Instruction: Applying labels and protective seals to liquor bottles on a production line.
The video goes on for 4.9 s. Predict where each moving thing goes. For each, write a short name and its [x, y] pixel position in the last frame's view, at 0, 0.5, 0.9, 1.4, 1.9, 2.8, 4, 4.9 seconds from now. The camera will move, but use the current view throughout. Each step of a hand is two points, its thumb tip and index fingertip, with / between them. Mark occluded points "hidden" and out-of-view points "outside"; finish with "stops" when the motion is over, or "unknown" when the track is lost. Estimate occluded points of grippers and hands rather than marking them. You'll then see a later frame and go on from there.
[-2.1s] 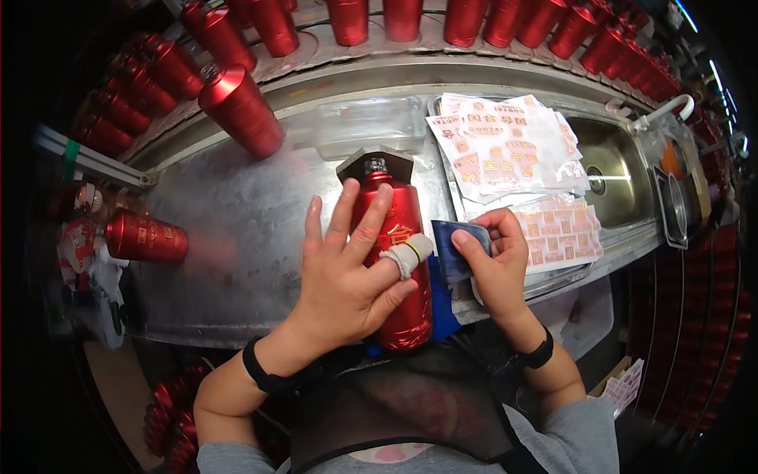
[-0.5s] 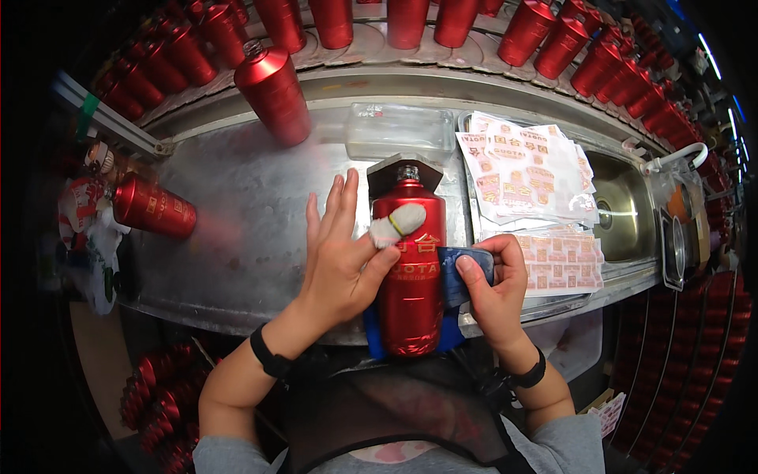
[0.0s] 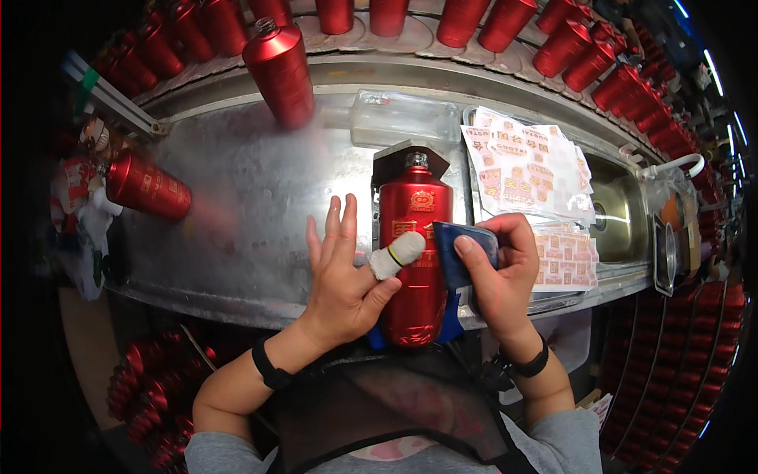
red liquor bottle with gold lettering: [416, 252] [416, 252] [416, 252] [416, 252] [409, 251] [398, 250] [396, 249] [411, 252]
blue squeegee card: [464, 251] [473, 224] [459, 198] [384, 214] [445, 280] [479, 259] hidden hidden
left hand: [397, 279]/[401, 243] [401, 243]/[408, 208] [398, 267]/[404, 229] [343, 248]/[351, 214] [389, 255]/[372, 202] [396, 347]/[361, 231] [395, 347]/[360, 233] [405, 343]/[371, 238]
right hand: [464, 241]/[482, 229] [469, 208]/[487, 197] [450, 203]/[464, 194] [399, 264]/[391, 249] [436, 286]/[445, 266] [480, 252]/[484, 245] [597, 239]/[603, 242] [424, 315]/[434, 313]

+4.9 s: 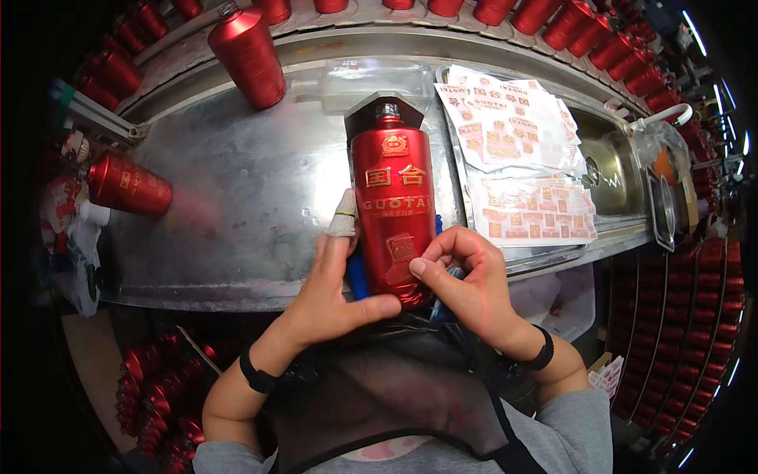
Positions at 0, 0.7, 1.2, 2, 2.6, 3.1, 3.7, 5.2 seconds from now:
right hand: [415, 268]/[425, 265] [412, 266]/[438, 252] [409, 263]/[438, 250] [408, 260]/[441, 251] [404, 249]/[439, 238] [401, 247]/[438, 236] [432, 253]/[440, 245] [437, 313]/[423, 302]

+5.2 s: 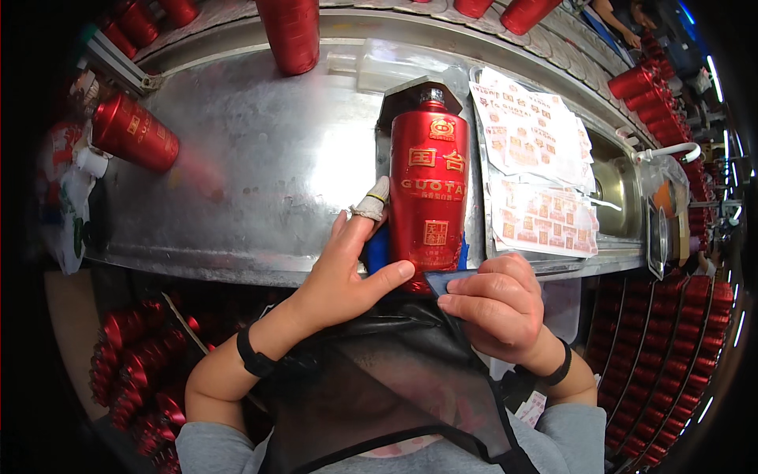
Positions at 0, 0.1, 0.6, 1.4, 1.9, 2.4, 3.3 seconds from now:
blue squeegee card: [448, 283] [445, 272] [399, 303] [481, 262] [470, 269] [473, 261] hidden
left hand: [410, 267]/[382, 185] [402, 261]/[377, 183] [390, 247]/[382, 186] [427, 276]/[423, 239] [397, 284]/[394, 244] [394, 230]/[401, 187] [442, 107]/[447, 139]
right hand: [460, 306]/[452, 292] [459, 300]/[453, 282] [407, 331]/[397, 324] [474, 253]/[491, 241] [463, 261]/[480, 246] [467, 250]/[484, 237] [438, 292]/[457, 238]

